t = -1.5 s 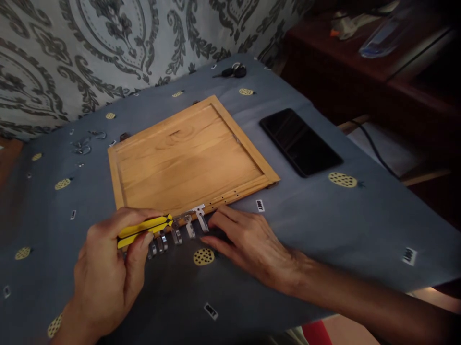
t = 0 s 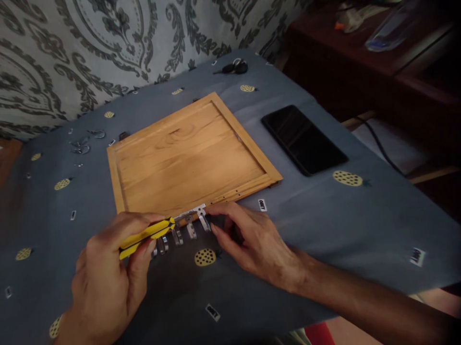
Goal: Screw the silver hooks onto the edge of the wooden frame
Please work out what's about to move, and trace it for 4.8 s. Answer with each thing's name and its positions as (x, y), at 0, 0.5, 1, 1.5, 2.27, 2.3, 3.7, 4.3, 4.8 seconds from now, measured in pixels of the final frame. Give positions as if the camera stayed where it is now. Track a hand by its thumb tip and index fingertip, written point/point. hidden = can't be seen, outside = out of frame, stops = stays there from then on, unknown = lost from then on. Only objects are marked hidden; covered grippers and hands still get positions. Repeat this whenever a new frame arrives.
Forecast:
yellow-handled screwdriver: (165, 226) (164, 227) (165, 227) (160, 223) (159, 187) stops
silver hook rail: (176, 229) (177, 229) (177, 229) (174, 228) (166, 230) stops
left hand: (146, 230)/(161, 223) (145, 228)/(161, 223) (145, 231)/(162, 224) (134, 230)/(140, 214) (150, 186)/(149, 185) (150, 186)/(149, 185) (90, 199)/(100, 194) (166, 257)/(148, 232) (168, 255)/(154, 234)
right hand: (215, 226)/(207, 217) (209, 230)/(203, 212) (208, 230)/(202, 214) (204, 237)/(202, 214) (206, 232)/(201, 212) stops

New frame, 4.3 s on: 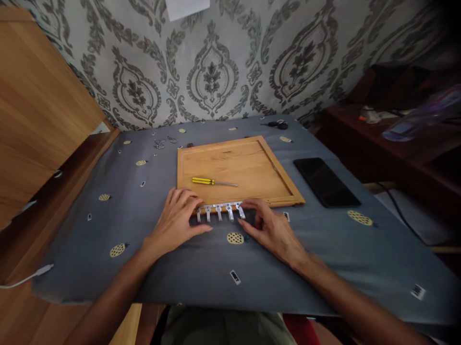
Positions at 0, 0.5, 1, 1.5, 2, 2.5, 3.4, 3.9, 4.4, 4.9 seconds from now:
left hand: (210, 226)/(204, 204) (212, 226)/(207, 207) (211, 224)/(207, 209) (211, 224)/(206, 209) (203, 226)/(197, 197) (203, 230)/(199, 208) (204, 230)/(198, 205) (153, 176)/(159, 175) (148, 168)/(145, 163) (158, 155)/(155, 151)

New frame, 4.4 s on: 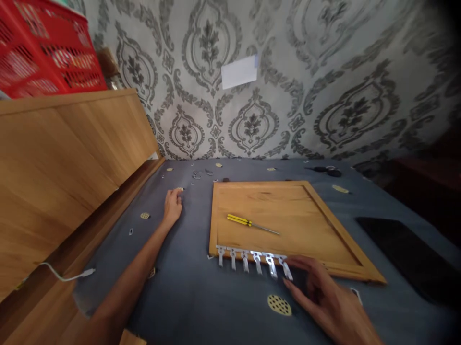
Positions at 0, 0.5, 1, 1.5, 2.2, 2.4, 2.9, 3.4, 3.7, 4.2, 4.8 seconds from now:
small screw: hidden hidden hidden hidden hidden (188, 213) (192, 213) (193, 215) (196, 209) (230, 213) (285, 249)
left hand: (186, 196)/(184, 190) (196, 185)/(193, 180) (191, 187)/(188, 183) (188, 208)/(190, 208) (190, 211)/(188, 213) (187, 210)/(185, 212) (193, 213)/(187, 211) (194, 215)/(191, 211) (195, 211)/(195, 209) (230, 214)/(228, 210) (281, 249)/(282, 251)

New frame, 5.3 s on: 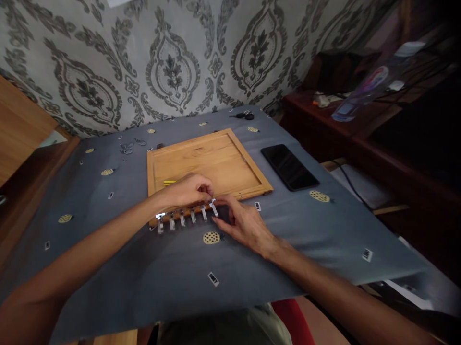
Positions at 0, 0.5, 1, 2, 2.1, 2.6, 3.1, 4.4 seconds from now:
yellow-handled screwdriver: (171, 182) (171, 182) (171, 182) (171, 182) (181, 183) (177, 181) hidden (211, 200)
left hand: (208, 198)/(209, 200) (210, 200)/(211, 203) (211, 199)/(211, 199) (170, 178)/(174, 176) (171, 180)/(176, 176) (171, 182)/(171, 183) (180, 158)/(179, 159) (207, 179)/(208, 178)

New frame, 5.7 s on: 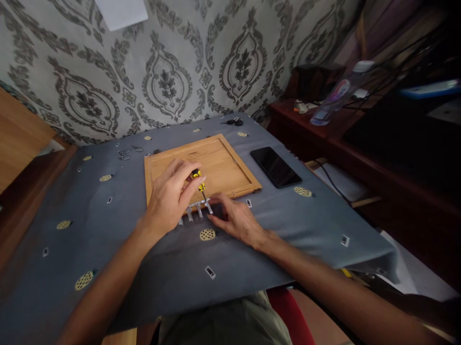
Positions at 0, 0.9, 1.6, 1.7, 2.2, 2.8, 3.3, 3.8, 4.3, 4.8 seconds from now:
left hand: (202, 177)/(204, 169) (196, 175)/(201, 166) (204, 172)/(211, 167) (211, 173)/(214, 169) (200, 170)/(207, 160) (205, 171)/(209, 164) (209, 171)/(211, 167) (203, 169)/(210, 166) (205, 168)/(211, 169) (207, 168)/(209, 173)

